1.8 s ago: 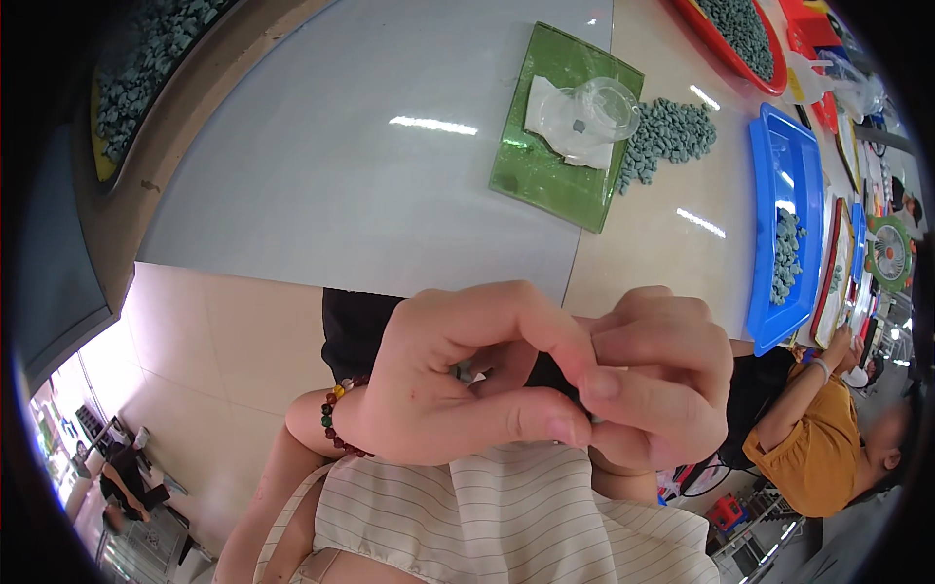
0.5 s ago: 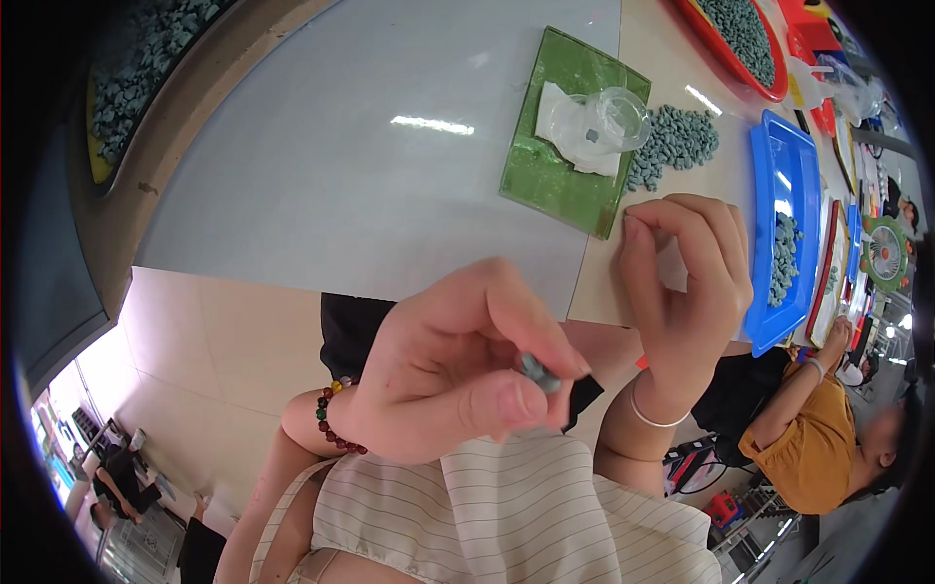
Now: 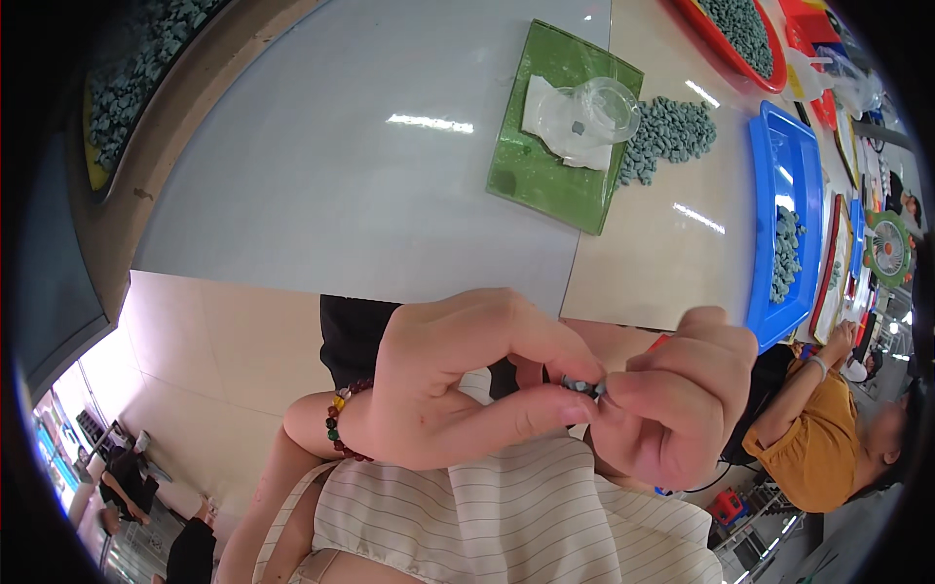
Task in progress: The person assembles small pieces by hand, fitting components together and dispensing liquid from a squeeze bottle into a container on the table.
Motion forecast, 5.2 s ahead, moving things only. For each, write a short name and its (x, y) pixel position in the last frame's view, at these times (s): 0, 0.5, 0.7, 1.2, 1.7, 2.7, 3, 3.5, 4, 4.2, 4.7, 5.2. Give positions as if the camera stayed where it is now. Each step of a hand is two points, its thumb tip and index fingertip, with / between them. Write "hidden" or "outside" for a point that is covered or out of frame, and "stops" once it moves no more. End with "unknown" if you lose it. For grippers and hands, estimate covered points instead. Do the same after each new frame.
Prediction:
grey-green plastic part: (579, 385) (581, 385) (581, 386) (556, 373) (539, 383) (578, 380) (592, 397) hidden hidden hidden hidden hidden
tiny grey-green plastic cap: (600, 390) (603, 392) (628, 336) (674, 178) (618, 122) (587, 377) hidden hidden hidden hidden hidden hidden
left hand: (576, 425)/(570, 370) (571, 403)/(576, 375) (575, 406)/(573, 376) (567, 416)/(550, 365) (532, 398)/(536, 354) (562, 392)/(555, 362) (567, 396)/(585, 353) (627, 408)/(642, 382) unknown
right hand: (577, 385)/(616, 376) (585, 386)/(618, 380) (588, 387)/(620, 375) (685, 196)/(706, 190) (664, 137)/(668, 121) (564, 376)/(597, 364) (558, 394)/(605, 347) (805, 274)/(809, 260) (749, 268)/(730, 260) (736, 263)/(719, 258) (739, 271)/(721, 264) (733, 251)/(719, 249)

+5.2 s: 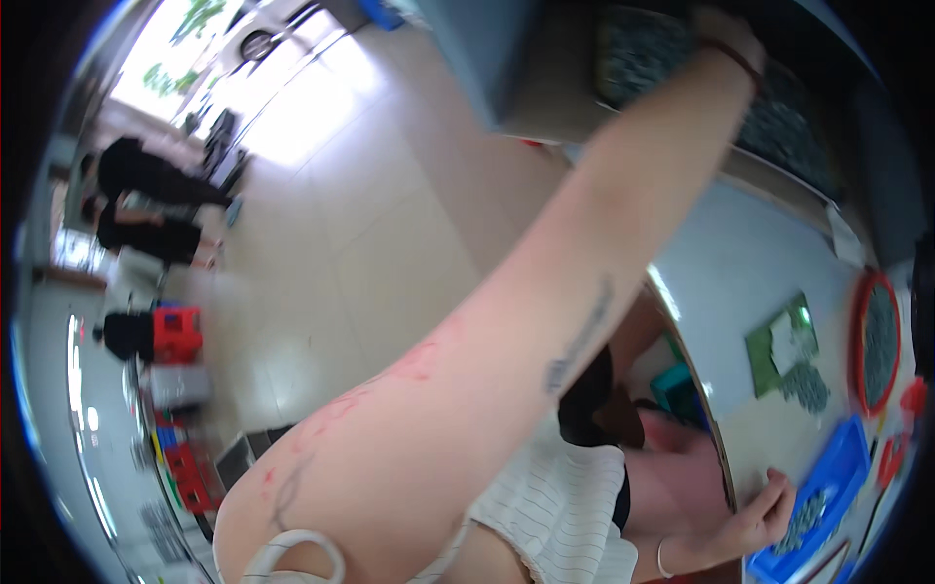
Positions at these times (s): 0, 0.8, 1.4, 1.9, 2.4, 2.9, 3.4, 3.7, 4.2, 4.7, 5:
handful of grey-green plastic parts: hidden hidden (703, 408) (693, 420) (685, 419) (721, 416) (713, 417) (711, 391) (704, 343) (709, 319) (701, 314)
tiny grey-green plastic cap: hidden hidden hidden hidden hidden hidden hidden hidden hidden (803, 295) (788, 376)
left hand: (713, 0)/(726, 1) (742, 319)/(699, 343) (732, 391)/(706, 424) (716, 442)/(707, 445) (711, 450)/(698, 456) (738, 438)/(725, 446) (729, 443)/(713, 455) (738, 380)/(745, 404) (736, 363)/(718, 388) (737, 342)/(736, 365) (718, 356)/(724, 352)
right hand: (779, 478)/(770, 476) (771, 445)/(777, 443) (790, 407)/(794, 407) (716, 447)/(730, 445) (709, 454)/(729, 452) (758, 431)/(761, 435) (750, 436)/(755, 441) (814, 389)/(820, 379) (822, 319)/(827, 307) (816, 310)/(820, 301) (792, 371)/(790, 367)

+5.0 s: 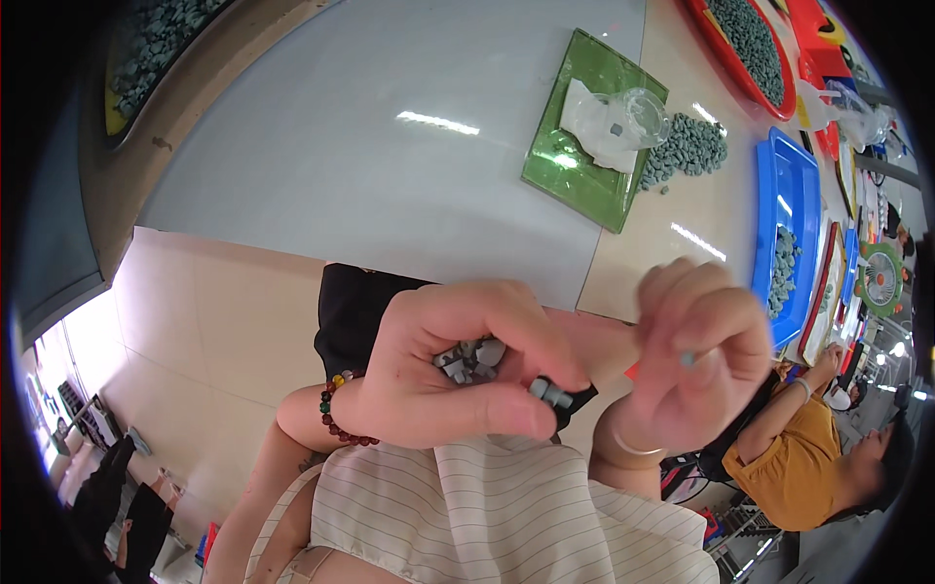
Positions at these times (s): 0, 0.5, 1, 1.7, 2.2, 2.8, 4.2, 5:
handful of grey-green plastic parts: (470, 361) (521, 379) (515, 391) (504, 395) (552, 382) (539, 406) (532, 397) hidden
grey-green plastic part: (549, 393) (601, 411) (612, 416) (602, 431) (627, 436) hidden hidden hidden
tiny grey-green plastic cap: (687, 359) (638, 409) (639, 416) (608, 426) hidden hidden hidden hidden
left hand: (540, 415)/(548, 390) (594, 447)/(579, 384) (593, 443)/(592, 398) (590, 445)/(582, 417) (612, 457)/(610, 409) (586, 342)/(614, 361) (605, 390)/(578, 405) (536, 359)/(565, 378)
right hand: (694, 350)/(687, 328) (643, 412)/(648, 385) (615, 397)/(649, 394) (604, 419)/(624, 405) (600, 449)/(645, 392) (707, 233)/(724, 212) (597, 394)/(631, 382) (703, 125)/(712, 113)

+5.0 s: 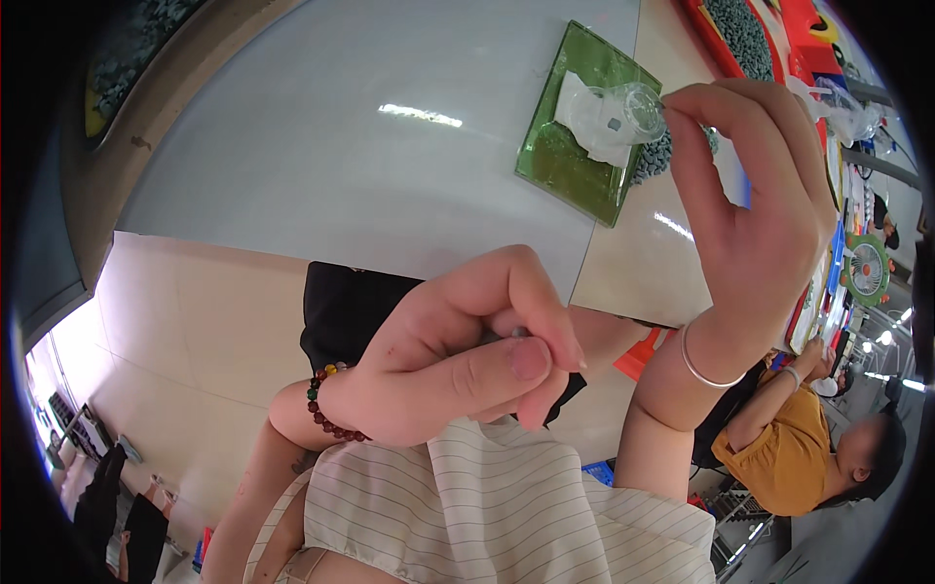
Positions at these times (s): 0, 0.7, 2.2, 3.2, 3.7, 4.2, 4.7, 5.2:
handful of grey-green plastic parts: hidden hidden (535, 349) (317, 208) (563, 348) (554, 358) (520, 357) (524, 354)
grey-green part with black ring: hidden hidden (608, 364) (420, 135) stops
tiny grey-green plastic cap: (662, 104) (714, 217) (685, 386) (731, 354) (723, 350) (713, 357) (700, 369) (645, 383)
left hand: (530, 346)/(556, 364) (525, 326)/(547, 360) (621, 384)/(578, 332) (404, 163)/(390, 135) (598, 333)/(629, 329) (609, 384)/(599, 373) (578, 384)/(615, 374) (584, 380)/(591, 353)
right hand: (691, 116)/(700, 106) (718, 219)/(719, 206) (673, 388)/(671, 369) (733, 359)/(720, 346) (724, 352)/(711, 338) (714, 361)/(699, 344) (704, 376)/(687, 352) (628, 375)/(647, 364)

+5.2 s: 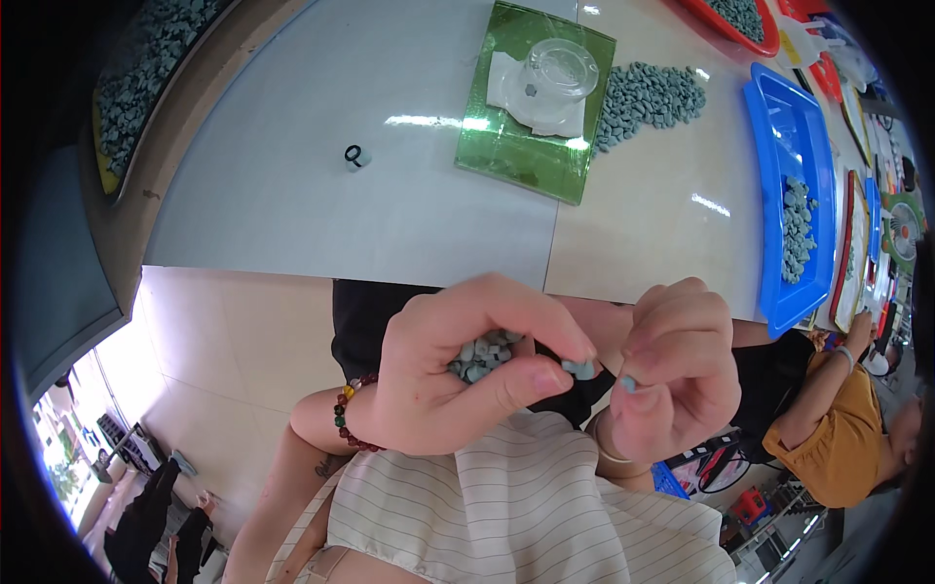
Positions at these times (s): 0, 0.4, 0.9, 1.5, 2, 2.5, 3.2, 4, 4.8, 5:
translucent squeeze bottle: (796, 44) (796, 44) (796, 44) (796, 44) (820, 57) (731, 125) (738, 85) (803, 108) hidden hidden
handful of grey-green plastic parts: (482, 355) (476, 363) (503, 346) (446, 380) (422, 392) (399, 403) (391, 393) (396, 381) (467, 339) (482, 330)
tiny grey-green plastic cap: (628, 384) (590, 372) hidden hidden hidden hidden hidden hidden hidden hidden
left hand: (554, 381)/(556, 351) (562, 386)/(548, 356) (581, 394)/(557, 345) (471, 274)/(480, 354) (427, 349)/(459, 432) (445, 337)/(449, 412) (423, 337)/(438, 411) (390, 343)/(420, 405) (541, 383)/(574, 391) (538, 361)/(583, 354)
right hand: (611, 374)/(627, 361) (586, 364)/(606, 358) (569, 379)/(601, 351) (847, 221)/(864, 193) (807, 54)/(814, 67) (738, 165)/(742, 92) (782, 131)/(755, 43) (792, 134)/(805, 72) unknown

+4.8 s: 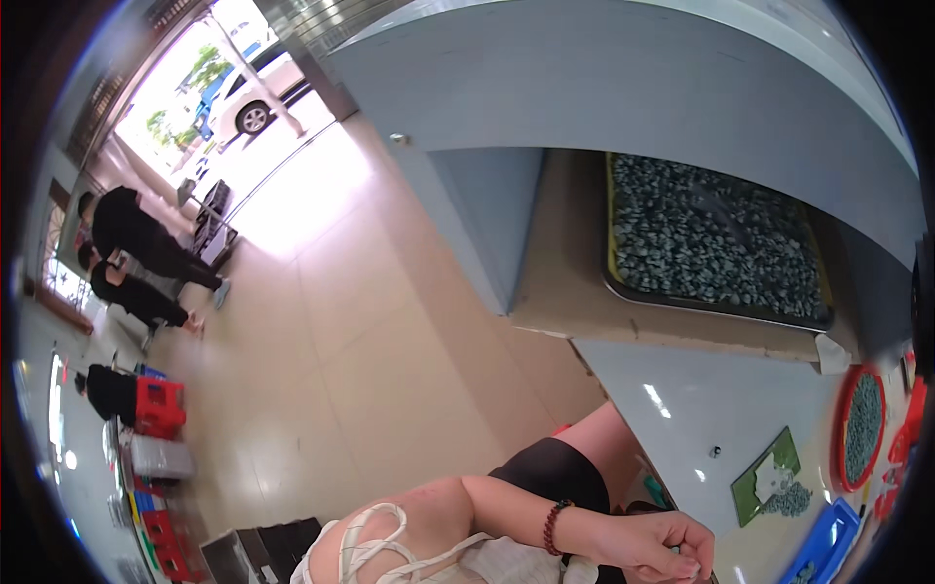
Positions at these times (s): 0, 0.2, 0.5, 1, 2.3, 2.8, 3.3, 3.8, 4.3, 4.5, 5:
handful of grey-green plastic parts: (683, 535) (685, 536) (689, 547) (694, 565) (682, 583) (683, 573) (673, 560) (682, 540) (674, 553) (675, 554) (690, 555)
tiny grey-green plastic cap: hidden hidden hidden hidden outside outside (788, 481) (752, 532) (705, 583) hidden hidden
left hand: (702, 565)/(698, 580) (705, 558)/(710, 568) (715, 573)/outside outside outside outside outside/(689, 583) outside/(708, 556) outside/(697, 570) outside/(694, 573) outside/(706, 574)

